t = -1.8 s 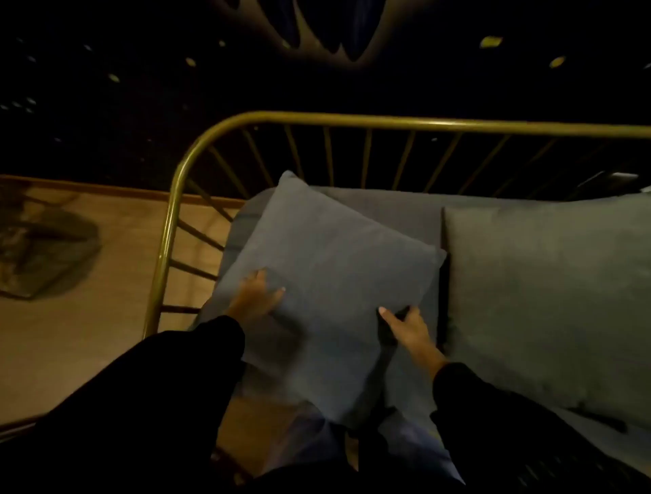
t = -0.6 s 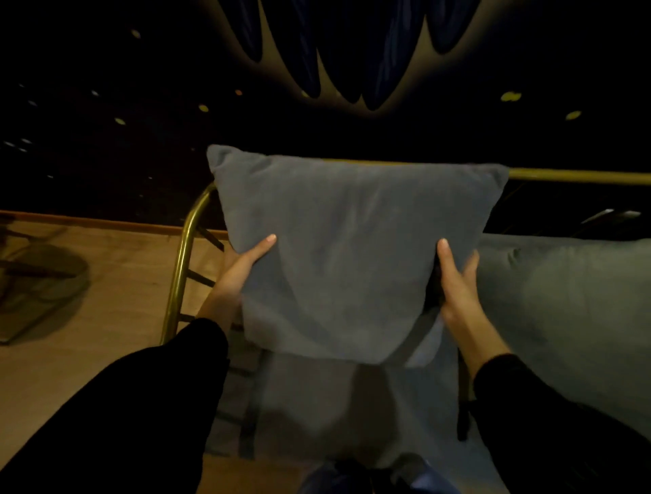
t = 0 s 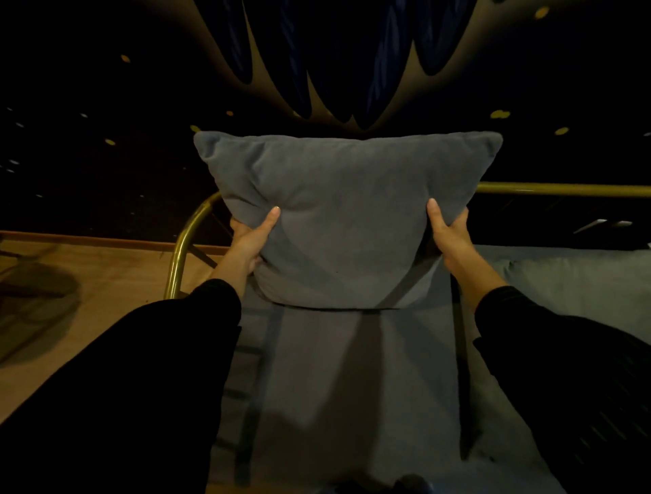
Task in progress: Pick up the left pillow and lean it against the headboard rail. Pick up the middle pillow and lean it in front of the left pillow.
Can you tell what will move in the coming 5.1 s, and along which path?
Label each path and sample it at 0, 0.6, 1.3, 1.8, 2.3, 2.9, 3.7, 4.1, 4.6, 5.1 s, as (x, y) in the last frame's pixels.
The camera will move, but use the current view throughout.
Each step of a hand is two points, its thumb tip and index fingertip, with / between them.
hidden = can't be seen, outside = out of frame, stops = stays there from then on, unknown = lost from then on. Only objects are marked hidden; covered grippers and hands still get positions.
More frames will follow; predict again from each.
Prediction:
light gray pillow with tag: (575, 300) (575, 300) (650, 344) (650, 382) outside outside (365, 448) (336, 439) (321, 443) outside
left hand: (278, 204)/(240, 214) (442, 339)/(420, 322) (518, 319)/(500, 327) (503, 332)/(474, 332) (529, 404)/(434, 368) (430, 420)/(364, 366) (288, 380)/(262, 376) (293, 396)/(261, 386) (326, 401)/(310, 353) (467, 386)/(457, 352)
right hand: (429, 199)/(455, 196) (536, 314)/(544, 301) outside outside outside (616, 396)/(599, 381) (411, 384)/(436, 387) (406, 399)/(430, 382) (363, 398)/(368, 353) (539, 403)/(541, 379)

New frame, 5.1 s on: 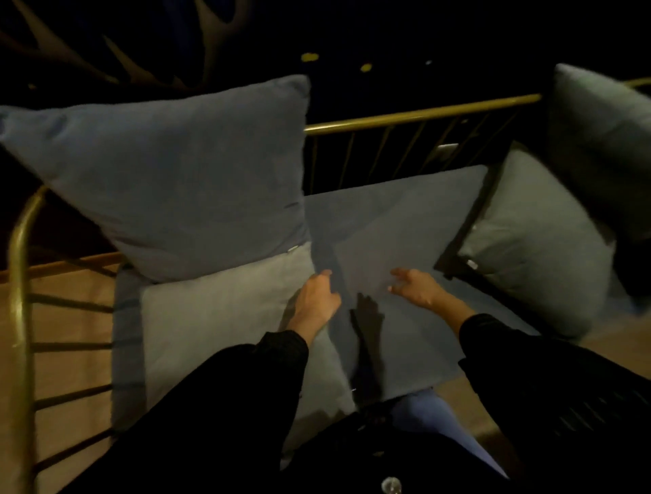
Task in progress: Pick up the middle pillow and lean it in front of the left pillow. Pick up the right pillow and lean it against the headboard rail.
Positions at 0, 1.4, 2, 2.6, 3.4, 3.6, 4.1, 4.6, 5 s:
blue-gray velvet pillow: hidden outside outside outside (507, 65) (428, 88) (423, 147) (427, 157) (408, 150)
left hand: (333, 293)/(326, 271) outside outside outside (529, 37)/(480, 14) (433, 112)/(369, 86) (418, 161)/(376, 150) (427, 163)/(382, 171) (493, 224)/(477, 216)
right hand: (389, 289)/(393, 273) outside outside outside outside (599, 48)/(619, 10) (523, 137)/(544, 104) (506, 157)/(521, 145) (561, 218)/(558, 208)

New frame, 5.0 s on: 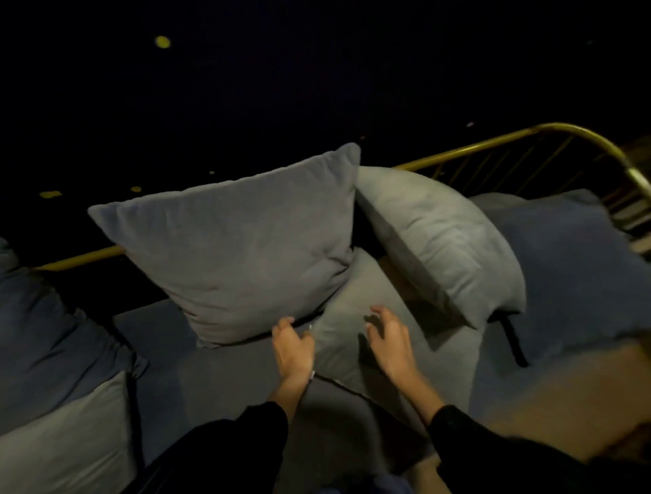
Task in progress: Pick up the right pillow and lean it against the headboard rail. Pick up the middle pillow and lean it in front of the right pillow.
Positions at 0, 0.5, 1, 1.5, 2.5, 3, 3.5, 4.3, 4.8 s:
light gray pillow with tag: (392, 351) (392, 351) (392, 351) (392, 351) (392, 351) (390, 334) (380, 344) (382, 351) (351, 395)
light gray pillow with tag: (439, 244) (447, 243) (531, 202) (601, 240) (580, 239) stops
left hand: (303, 337)/(293, 326) (433, 231)/(391, 224) (585, 168)/(535, 149) (607, 240)/(577, 200) (415, 284)/(400, 259) (402, 290)/(381, 261) (411, 333)/(390, 289) (361, 352)/(346, 361) (312, 405)/(289, 411)
right hand: (369, 325)/(371, 310) (449, 316)/(471, 262) (639, 196)/(636, 178) outside (504, 298)/(507, 294) (456, 316)/(487, 316) (434, 362)/(456, 377) (452, 300)/(457, 301) (414, 337)/(413, 334)

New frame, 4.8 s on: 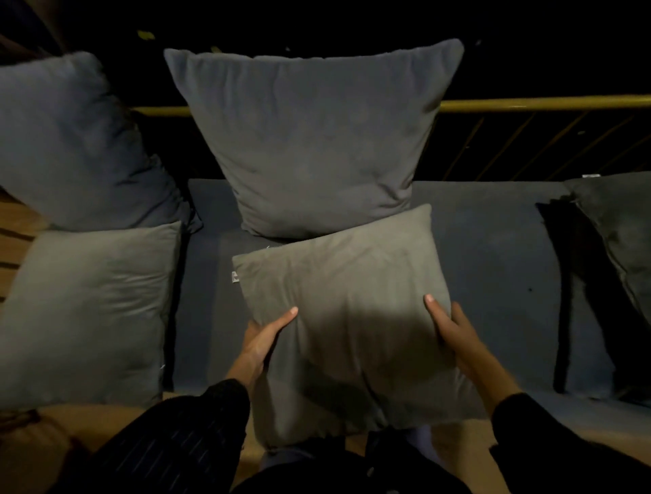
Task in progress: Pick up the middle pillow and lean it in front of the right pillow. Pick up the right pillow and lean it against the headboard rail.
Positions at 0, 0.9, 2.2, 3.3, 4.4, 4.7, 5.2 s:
blue-gray velvet pillow: (317, 138) (317, 138) (335, 143) (335, 134) stops
light gray pillow with tag: (351, 326) (327, 321) (367, 398) stops
light gray pillow with tag: (620, 234) (620, 234) (620, 234) outside (349, 285) (334, 279) (293, 260)
left hand: (298, 308)/(283, 307) (281, 298)/(261, 296) (268, 159)/(235, 154) outside (340, 319)/(270, 286) (369, 319)/(306, 287) (610, 289)/(580, 265)
right hand: (428, 295)/(433, 295) (392, 307)/(408, 321) (420, 189)/(421, 192) outside (504, 342)/(509, 284) (447, 342)/(455, 287) outside

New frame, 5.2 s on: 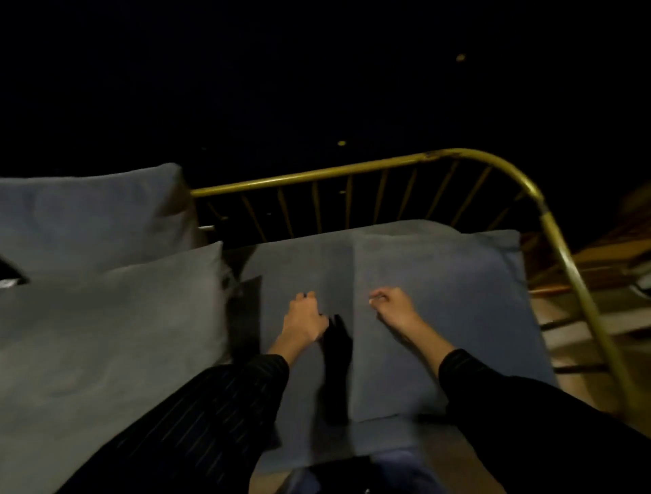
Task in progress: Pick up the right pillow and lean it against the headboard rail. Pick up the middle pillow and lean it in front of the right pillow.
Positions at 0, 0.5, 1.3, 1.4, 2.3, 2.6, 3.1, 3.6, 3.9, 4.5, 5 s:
light gray pillow with tag: (102, 351) (102, 351) (102, 351) (102, 351) (102, 351) (102, 351) (102, 351) (102, 351) (180, 359) (188, 353) (306, 332)
blue-gray velvet pillow: (442, 316) (442, 316) (419, 274) (410, 244) (381, 196) (380, 183) (386, 192) (381, 187) stops
left hand: (321, 318)/(310, 301) (395, 269)/(365, 262) (372, 242)/(346, 241) (362, 219)/(334, 219) (334, 171)/(306, 164) (330, 170)/(300, 160) (332, 180)/(309, 194) (147, 277)/(142, 260) (41, 353)/outside (14, 359)/(4, 376) (226, 320)/(210, 316)
right hand: (372, 304)/(369, 301) (481, 265)/(513, 261) (483, 217)/(502, 225) (477, 196)/(495, 202) (444, 152)/(463, 150) (449, 147)/(468, 140) (455, 170)/(467, 182) (261, 269)/(277, 262) (165, 335)/(199, 310) (177, 323)/(211, 301) (352, 287)/(359, 278)

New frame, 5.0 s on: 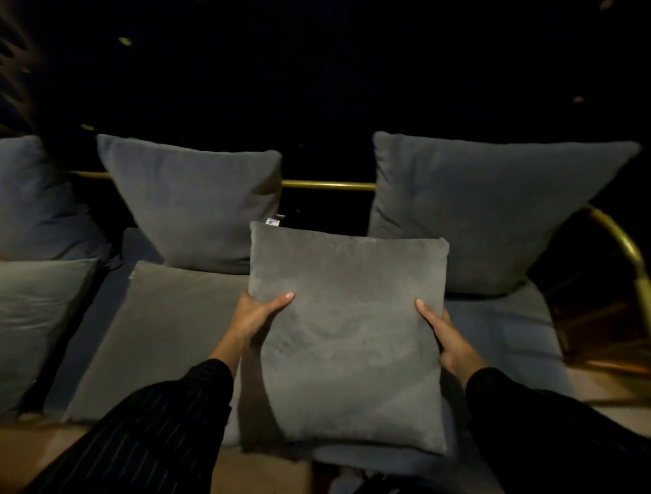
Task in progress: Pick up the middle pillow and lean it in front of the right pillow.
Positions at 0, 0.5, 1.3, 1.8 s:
light gray pillow with tag: (346, 336) (454, 401) (456, 367) (453, 372)
left hand: (292, 300)/(276, 293) (405, 353)/(389, 352) (431, 345)/(405, 314) (432, 368)/(419, 327)
right hand: (414, 302)/(418, 296) (532, 360)/(525, 355) (489, 352)/(504, 330) (483, 366)/(482, 332)

